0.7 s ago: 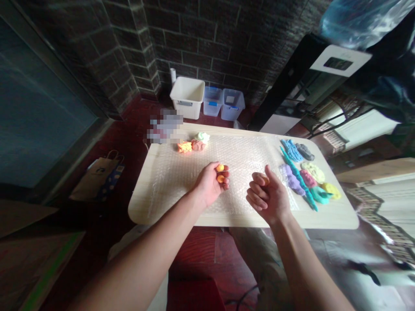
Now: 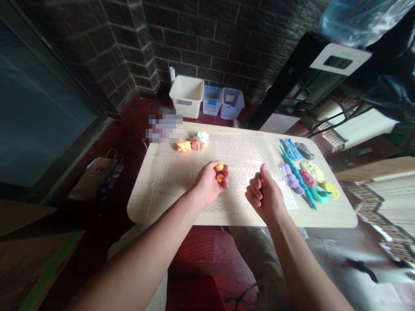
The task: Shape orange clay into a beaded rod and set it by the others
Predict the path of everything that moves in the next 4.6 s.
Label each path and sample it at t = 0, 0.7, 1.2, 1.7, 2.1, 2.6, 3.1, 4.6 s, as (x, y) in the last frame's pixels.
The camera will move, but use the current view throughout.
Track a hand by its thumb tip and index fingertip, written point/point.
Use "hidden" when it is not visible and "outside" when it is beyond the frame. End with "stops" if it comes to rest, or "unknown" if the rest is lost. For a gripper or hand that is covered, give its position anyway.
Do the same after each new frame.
orange clay ball: (220, 167) (220, 167) (220, 168) (220, 168) (220, 168) (226, 172) (234, 172) hidden
orange clay ball: (220, 178) (220, 178) (220, 178) (219, 178) (220, 178) (223, 178) (230, 179) hidden
orange clay ball: hidden hidden hidden (248, 177) (259, 179) (254, 180) hidden (253, 176)
left hand: (220, 164)/(226, 168) (220, 164)/(226, 168) (221, 165)/(226, 168) (221, 165)/(226, 168) (221, 165)/(226, 168) (226, 168)/(232, 167) (235, 169)/(242, 170) (249, 176)/(249, 179)
right hand: (262, 164)/(259, 186) (262, 165)/(267, 190) (265, 163)/(264, 185) (249, 176)/(247, 171) (257, 166)/(257, 184) (250, 174)/(251, 177) (262, 174)/(271, 191) (252, 179)/(251, 171)

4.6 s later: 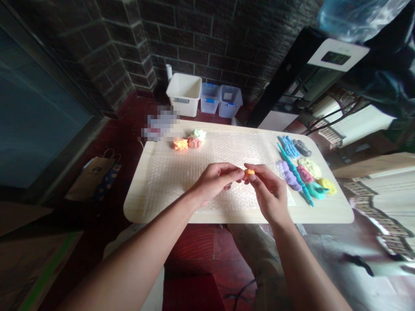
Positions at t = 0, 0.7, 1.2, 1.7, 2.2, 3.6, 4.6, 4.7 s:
orange clay ball: hidden (236, 170) (236, 170) (234, 170) (233, 169) (204, 154) (220, 158) (222, 159)
orange clay ball: hidden (223, 177) (223, 177) hidden hidden (194, 163) (210, 166) (211, 167)
orange clay ball: (250, 173) hidden hidden hidden hidden hidden (237, 172) (243, 171)
left hand: (246, 172)/(246, 176) (238, 166)/(236, 172) (238, 167)/(236, 172) (237, 167)/(236, 173) (236, 165)/(234, 172) (206, 150)/(204, 155) (223, 154)/(221, 160) (225, 155)/(223, 160)
right hand: (248, 176)/(247, 168) (268, 163)/(271, 187) (259, 165)/(257, 176) (255, 164)/(250, 186) (256, 162)/(251, 192) (231, 146)/(232, 168) (237, 168)/(236, 165) (240, 165)/(240, 168)

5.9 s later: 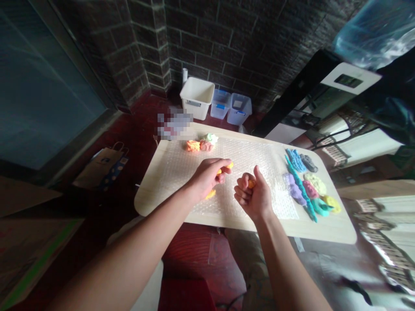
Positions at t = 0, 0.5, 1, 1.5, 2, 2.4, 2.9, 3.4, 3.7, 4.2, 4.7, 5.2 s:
orange clay ball: (230, 165) (231, 165) (231, 166) (231, 167) (232, 167) (231, 169) (233, 169) (231, 170) (228, 173) (223, 177) stops
orange clay ball: (219, 171) (220, 171) (220, 172) (221, 173) (221, 173) (221, 174) (223, 178) (226, 181) (226, 196) (226, 183) (227, 182) (229, 180)
orange clay ball: (251, 183) (245, 184) hidden hidden hidden hidden (248, 178) (242, 178) (239, 177) (256, 182) hidden hidden
left hand: (233, 162)/(231, 167) (234, 162)/(231, 168) (234, 163)/(232, 168) (234, 164)/(233, 168) (234, 164)/(232, 169) (235, 166)/(233, 171) (235, 163)/(235, 170) (228, 164)/(235, 173) (238, 165)/(239, 182) (230, 171)/(233, 171) (230, 176)/(232, 171) (232, 172)/(233, 171)
right hand: (252, 164)/(250, 187) (245, 167)/(244, 182) (251, 165)/(253, 192) (235, 175)/(237, 179) (244, 169)/(244, 180) (248, 168)/(254, 188) (246, 173)/(243, 170) (230, 182)/(235, 170) (233, 178)/(231, 171) (255, 167)/(250, 174) (257, 168)/(261, 189) (255, 172)/(263, 193)

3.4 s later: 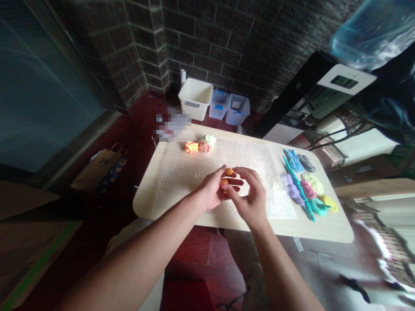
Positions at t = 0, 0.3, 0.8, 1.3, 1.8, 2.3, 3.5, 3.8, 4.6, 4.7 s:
orange clay ball: (229, 171) (226, 174) (222, 178) (222, 179) (223, 176) (225, 173) (223, 174) (222, 177) (225, 177) (228, 178)
orange clay ball: (224, 182) (225, 197) (225, 184) (225, 183) (227, 181) (226, 189) (225, 182) (224, 184) (225, 186) (227, 186)
orange clay ball: (240, 179) (237, 178) (254, 183) hidden hidden hidden (241, 181) (242, 180) (248, 179) (248, 179)
left hand: (227, 165)/(233, 174) (237, 166)/(237, 183) (229, 172)/(231, 172) (229, 176)/(231, 172) (230, 173)/(231, 172) (225, 166)/(231, 176) (226, 168)/(234, 171) (229, 173)/(230, 173) (230, 172)/(230, 176) (231, 174)/(234, 176)
right hand: (228, 183)/(233, 171) (231, 179)/(230, 172) (253, 168)/(248, 175) (255, 169)/(260, 189) (253, 173)/(261, 194) (239, 180)/(240, 175) (238, 184)/(238, 179) (258, 180)/(263, 194) (251, 177)/(247, 175) (249, 175)/(248, 174)

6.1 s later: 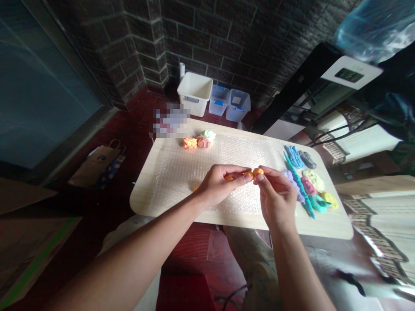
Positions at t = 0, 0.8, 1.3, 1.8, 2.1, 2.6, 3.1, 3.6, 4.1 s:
orange clay ball: (249, 175) (248, 174) (251, 174) (245, 167) (231, 160) (235, 160) (248, 171) (252, 173) (258, 173)
orange clay ball: (229, 178) (228, 178) (228, 178) (231, 180) (230, 177) (229, 177) (232, 185) (232, 175) (245, 174)
orange clay ball: (259, 172) (256, 173) (257, 174) (249, 161) (233, 154) (236, 154) (252, 167) (260, 169) (268, 170)
left hand: (256, 178)/(256, 171) (254, 177)/(257, 173) (254, 177)/(257, 174) (246, 164)/(248, 167) (230, 157)/(239, 161) (237, 159)/(235, 161) (250, 174)/(247, 173) (240, 179)/(240, 169) (254, 180)/(251, 172)
right hand: (257, 176)/(261, 169) (256, 177)/(258, 171) (255, 178)/(258, 171) (263, 174)/(265, 165) (230, 184)/(231, 174) (233, 182)/(238, 171) (248, 177)/(247, 173) (253, 175)/(255, 173) (258, 177)/(259, 172)

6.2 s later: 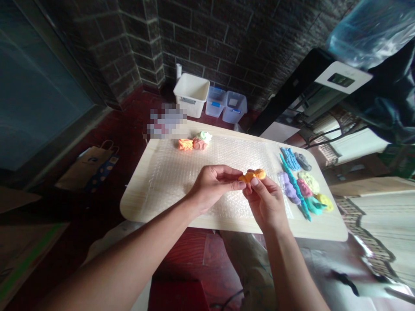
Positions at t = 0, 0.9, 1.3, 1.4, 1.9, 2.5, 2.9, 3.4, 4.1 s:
orange clay ball: (260, 174) (264, 176) (261, 177) (261, 176) (259, 172) (258, 173) (254, 165) (255, 171) (254, 171)
left hand: (250, 187)/(244, 176) (252, 183)/(249, 179) (248, 183)/(246, 179) (249, 183)/(245, 179) (248, 182)/(244, 179) (248, 182)/(244, 178) (246, 176)/(241, 173) (247, 180)/(241, 176) (248, 181)/(242, 176)
right hand: (251, 179)/(250, 175) (255, 180)/(254, 177) (251, 181)/(250, 178) (251, 181)/(249, 177) (253, 178)/(250, 173) (251, 179)/(247, 174) (260, 173)/(259, 161) (257, 174)/(258, 168) (255, 175)/(256, 168)

